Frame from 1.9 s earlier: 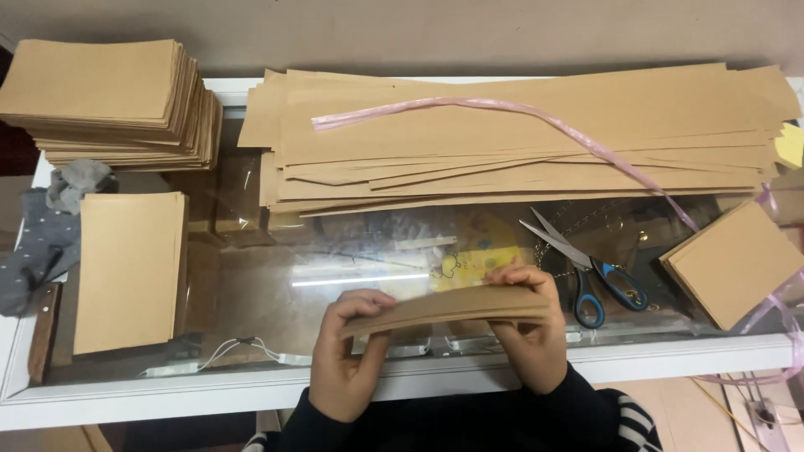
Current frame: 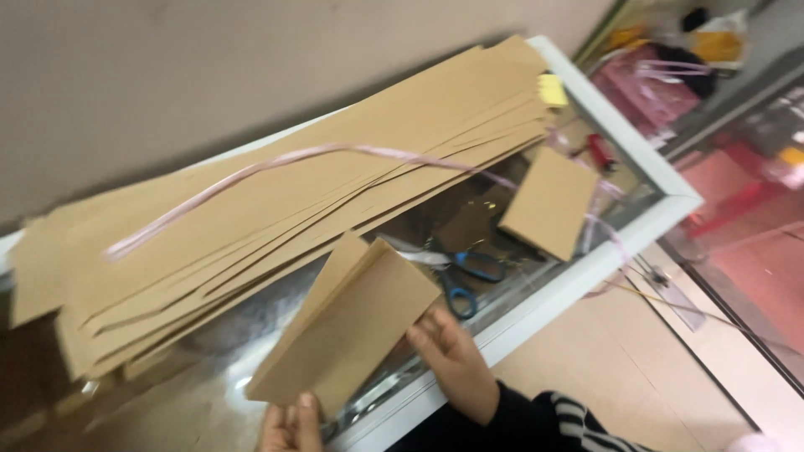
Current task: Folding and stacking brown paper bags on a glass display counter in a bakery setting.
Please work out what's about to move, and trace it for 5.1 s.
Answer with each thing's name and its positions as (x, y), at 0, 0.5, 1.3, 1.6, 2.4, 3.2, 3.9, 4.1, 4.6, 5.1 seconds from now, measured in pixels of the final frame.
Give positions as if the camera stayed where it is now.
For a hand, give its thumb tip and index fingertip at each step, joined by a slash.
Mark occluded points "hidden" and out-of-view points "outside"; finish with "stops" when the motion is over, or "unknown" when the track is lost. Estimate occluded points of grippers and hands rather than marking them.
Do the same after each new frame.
thin bundle of brown paper bags: (345, 326) (513, 226) (573, 190) (559, 199) stops
small stack of brown paper bags: outside outside outside outside outside outside outside (291, 431) (314, 404) (318, 386)
right hand: (411, 333)/(403, 302) (553, 255)/(580, 225) (598, 192)/(594, 195) (589, 191)/(606, 196) (398, 311)/(386, 299) (371, 374)/(356, 355) (337, 410)/(338, 307) (348, 385)/(338, 311) (378, 370)/(370, 331) (390, 352)/(389, 310)

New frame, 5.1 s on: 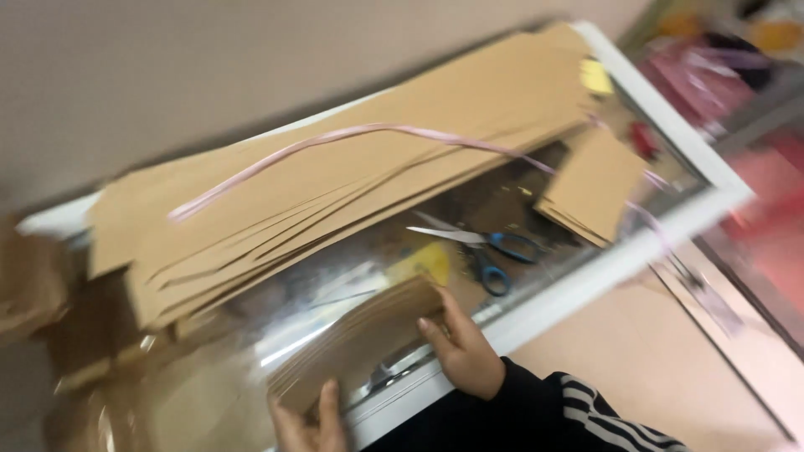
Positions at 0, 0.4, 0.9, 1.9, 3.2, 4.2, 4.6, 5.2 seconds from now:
small stack of brown paper bags: (356, 342) (492, 305) (624, 181) (607, 183) hidden hidden hidden hidden
pile of brown paper bags: (590, 191) (590, 191) (590, 191) (598, 171) (608, 177) (616, 176) (621, 174) (630, 173)
left hand: (327, 385)/(282, 369) (472, 363)/(421, 326) (647, 220)/(642, 216) (606, 200)/(586, 196) (606, 227)/(554, 218) (607, 225)/(552, 211) (606, 221)/(554, 213) (611, 222)/(563, 203)
right hand: (421, 320)/(421, 281) (566, 291)/(572, 249) (663, 151)/(647, 128) (619, 149)/(610, 126) (627, 155)/(616, 137) (632, 152)/(618, 130) (636, 146)/(621, 130) (650, 157)/(635, 128)

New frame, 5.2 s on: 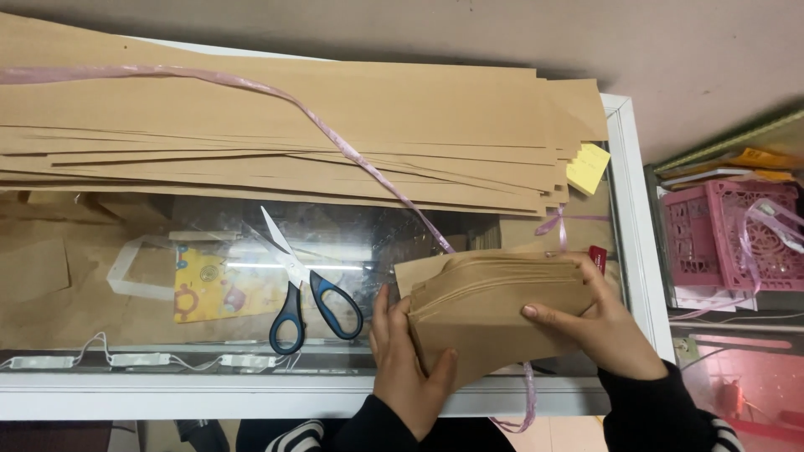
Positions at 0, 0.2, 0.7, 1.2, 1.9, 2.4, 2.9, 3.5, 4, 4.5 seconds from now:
pile of brown paper bags: (494, 314) (491, 314) (512, 333) (496, 330) (497, 327) (495, 325) (495, 323) (464, 284) (454, 285) (467, 288)
left hand: (449, 354)/(412, 299) (455, 352)/(402, 288) (458, 354)/(438, 291) (451, 340)/(429, 317) (459, 342)/(422, 293) (463, 350)/(424, 279) (463, 342)/(430, 305) (442, 286)/(422, 271) (433, 320)/(422, 287) (202, 212)/(201, 216)
right hand: (529, 310)/(547, 263) (533, 322)/(552, 283) (549, 352)/(597, 315) (526, 347)/(547, 304) (407, 404)/(444, 306) (602, 311)/(611, 244) (635, 297)/(560, 257) (531, 267)/(533, 236) (511, 257)/(513, 235) (559, 292)/(557, 260)

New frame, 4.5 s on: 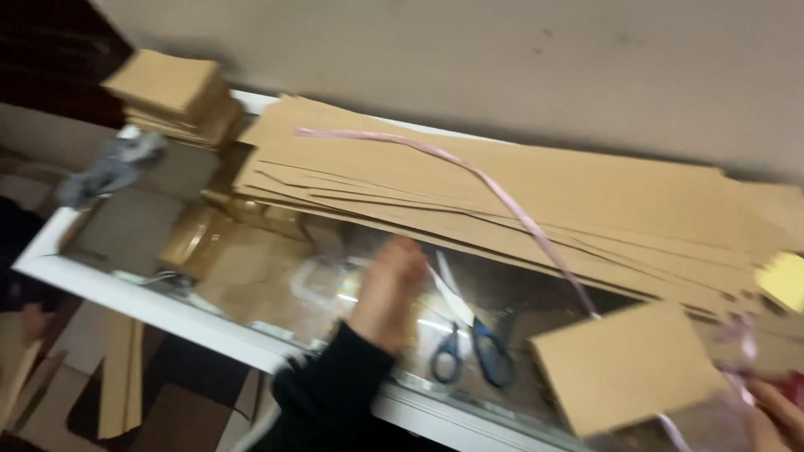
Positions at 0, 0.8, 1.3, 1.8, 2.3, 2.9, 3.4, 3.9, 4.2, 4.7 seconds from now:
thick stack of brown paper bags: (163, 83) (163, 83) (163, 83) (163, 82) (171, 83) (138, 80) (153, 245) (237, 280) (243, 286) (391, 320)
left hand: (413, 248)/(410, 250) (125, 130)/(116, 90) (169, 132)/(175, 81) (172, 117)/(181, 82) (180, 109)/(182, 73) (101, 123)/(37, 43) (132, 266)/(141, 229) (218, 290)/(208, 255) (241, 300)/(220, 262) (362, 354)/(367, 323)
right hand: (744, 410)/(743, 374) (228, 251)/(233, 233) (194, 229)/(201, 215) (150, 165)/(156, 159) (154, 67)/(182, 98) (150, 82)/(173, 72) (194, 263)/(198, 239) (255, 300)/(282, 279) (252, 291)/(275, 275) (436, 326)/(472, 294)

